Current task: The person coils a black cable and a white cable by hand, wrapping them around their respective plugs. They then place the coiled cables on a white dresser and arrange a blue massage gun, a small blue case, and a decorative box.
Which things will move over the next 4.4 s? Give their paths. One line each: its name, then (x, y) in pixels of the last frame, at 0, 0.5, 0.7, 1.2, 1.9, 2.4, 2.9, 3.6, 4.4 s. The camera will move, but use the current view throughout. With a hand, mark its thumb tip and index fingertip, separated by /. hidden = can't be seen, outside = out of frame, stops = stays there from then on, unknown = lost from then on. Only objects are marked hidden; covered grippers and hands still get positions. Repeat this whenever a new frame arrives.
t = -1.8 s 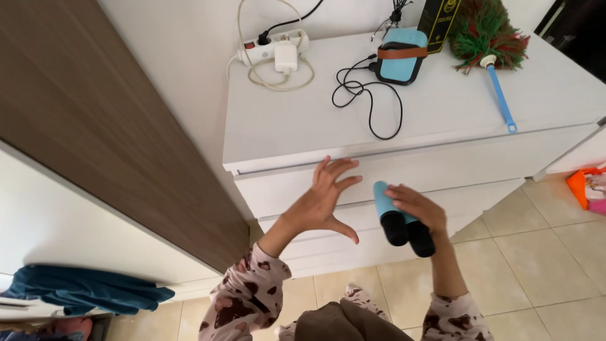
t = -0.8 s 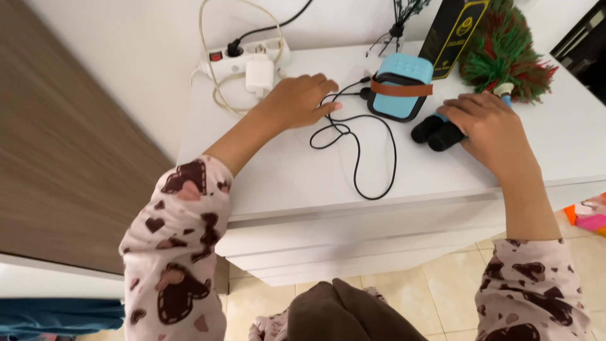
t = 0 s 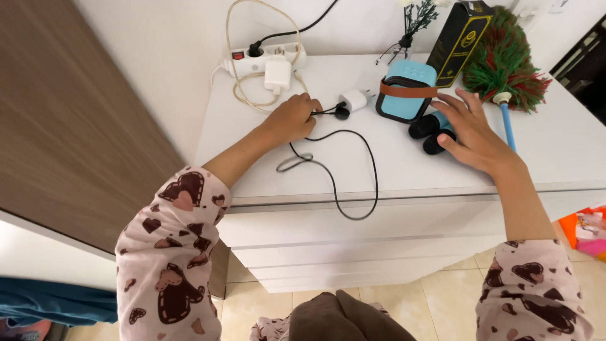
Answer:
white charger with black cable: (345, 116) (311, 143) (304, 150) (307, 240) (360, 251) (380, 275) (385, 267) (422, 316) (321, 286)
left hand: (308, 121)/(321, 112) (278, 121)/(289, 126) (268, 135)/(281, 143) (285, 273)/(299, 261) (286, 274)/(297, 263) (370, 270)/(372, 247) (381, 266)/(371, 241) (409, 306)/(420, 296) (320, 286)/(328, 276)
right hand: (433, 139)/(433, 107) (418, 134)/(429, 108) (375, 167)/(377, 150) (331, 239)/(312, 217) (372, 256)/(359, 237) (381, 276)/(382, 254) (413, 282)/(412, 280) (427, 285)/(429, 270) (328, 242)/(332, 240)

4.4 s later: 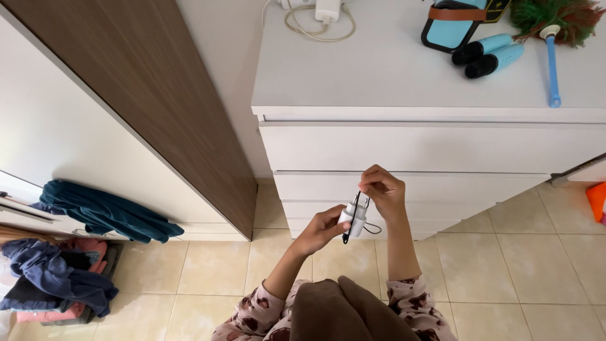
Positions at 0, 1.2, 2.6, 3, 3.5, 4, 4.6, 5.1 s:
white charger with black cable: (353, 219) (345, 188) (389, 235) (339, 197) (319, 192) (348, 250) (343, 256) (337, 249)
left hand: (349, 225)/(357, 218) (345, 191)/(339, 177) (396, 248)/(389, 229) (339, 205)/(337, 189) (321, 199)/(315, 182) (345, 258)/(354, 240) (335, 257)/(346, 246) (331, 251)/(339, 237)
right hand: (358, 186)/(362, 184) (378, 234)/(374, 233) (391, 231)/(385, 230) (363, 246)/(360, 251) (367, 251)/(367, 245) (376, 238)/(377, 230) (349, 230)/(344, 230) (347, 232)/(341, 231)

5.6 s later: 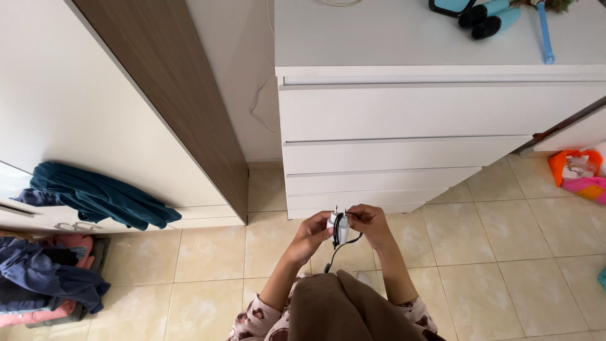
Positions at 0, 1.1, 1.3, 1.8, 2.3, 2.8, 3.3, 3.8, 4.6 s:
white charger with black cable: (339, 227) (336, 226) (340, 228) (339, 225) (320, 194) (307, 194) (307, 198) (285, 190) (285, 195)
left hand: (334, 229)/(340, 216) (330, 230)/(332, 213) (335, 236)/(339, 218) (331, 231)/(333, 214) (317, 204)/(312, 187) (301, 200)/(297, 184) (296, 205)/(297, 187) (283, 196)/(275, 184) (279, 201)/(277, 187)
right hand: (347, 222)/(347, 212) (349, 208)/(343, 201) (352, 203)/(349, 195) (334, 222)/(329, 217) (328, 238)/(332, 234) (341, 232)/(339, 231) (334, 233)/(327, 225) (340, 231)/(332, 227) (326, 229)/(323, 227)

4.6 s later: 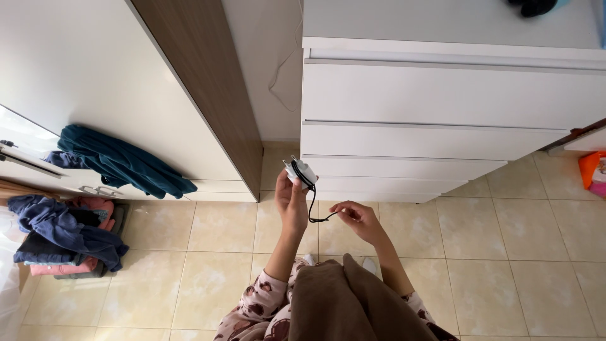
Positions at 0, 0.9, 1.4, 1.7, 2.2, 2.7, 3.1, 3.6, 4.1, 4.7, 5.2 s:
white charger with black cable: (302, 175) (328, 174) (323, 177) (324, 177) (333, 183) (338, 187) (341, 187) (334, 183) (328, 180) (333, 183) (336, 187)
left hand: (296, 180)/(295, 166) (324, 179)/(320, 163) (317, 180)/(315, 168) (324, 183)/(315, 169) (333, 187)/(328, 174) (347, 195)/(334, 176) (349, 195)/(336, 175) (340, 191)/(329, 173) (337, 186)/(324, 168) (343, 191)/(328, 171) (338, 197)/(328, 176)
right hand: (340, 212)/(337, 210) (332, 216)/(342, 210) (338, 216)/(342, 202) (338, 218)/(343, 197) (350, 205)/(350, 200) (354, 200)/(357, 198) (356, 201)/(359, 193) (384, 198)/(385, 195) (400, 226)/(395, 228) (387, 214)/(368, 200) (365, 219)/(354, 205)

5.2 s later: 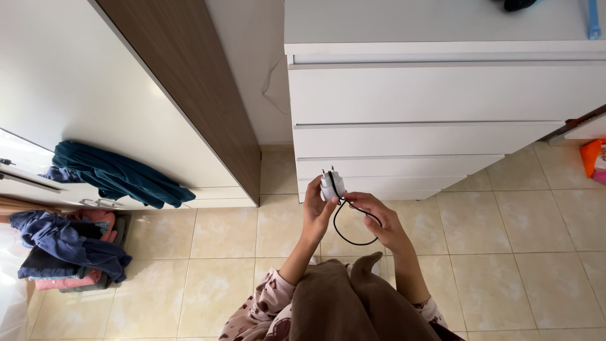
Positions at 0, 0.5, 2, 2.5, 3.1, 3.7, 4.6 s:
white charger with black cable: (332, 187) (329, 180) (353, 214) (346, 209) (308, 172) (306, 173) (347, 208)
left hand: (336, 197)/(325, 176) (333, 190)/(323, 171) (348, 220)/(352, 204) (349, 214)/(345, 199) (314, 178)/(303, 165) (305, 174)/(300, 166) (349, 219)/(349, 199)
right hand: (363, 217)/(352, 204) (388, 219)/(360, 211) (361, 197)/(362, 193) (359, 199)/(355, 198) (351, 223)/(344, 219) (352, 234)/(350, 228) (372, 219)/(373, 213)

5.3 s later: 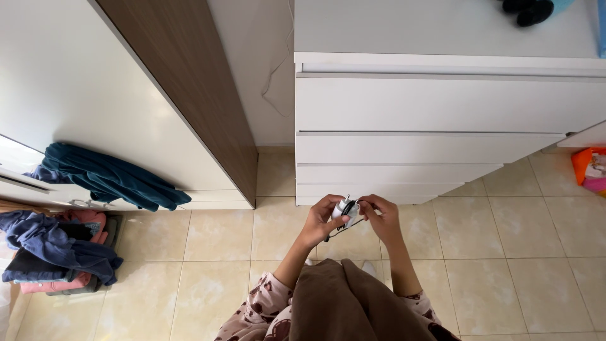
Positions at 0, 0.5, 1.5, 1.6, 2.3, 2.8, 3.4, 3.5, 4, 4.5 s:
white charger with black cable: (346, 212) (323, 185) (356, 220) (355, 218) (330, 192) (318, 186) (335, 200) (336, 202) (342, 205) (343, 207)
left hand: (348, 218)/(347, 202) (317, 188)/(315, 176) (355, 222)/(357, 208) (355, 223)/(355, 206) (326, 193)/(326, 181) (312, 187)/(310, 174) (330, 203)/(330, 187) (332, 205)/(332, 187) (340, 212)/(340, 192) (339, 211)/(343, 194)
right hand: (363, 202)/(359, 202) (339, 220)/(331, 223) (371, 202)/(367, 197) (369, 199)/(365, 196) (337, 212)/(332, 211) (340, 229)/(340, 212) (353, 219)/(358, 204) (357, 214)/(362, 205) (356, 211)/(364, 197) (357, 213)/(361, 201)

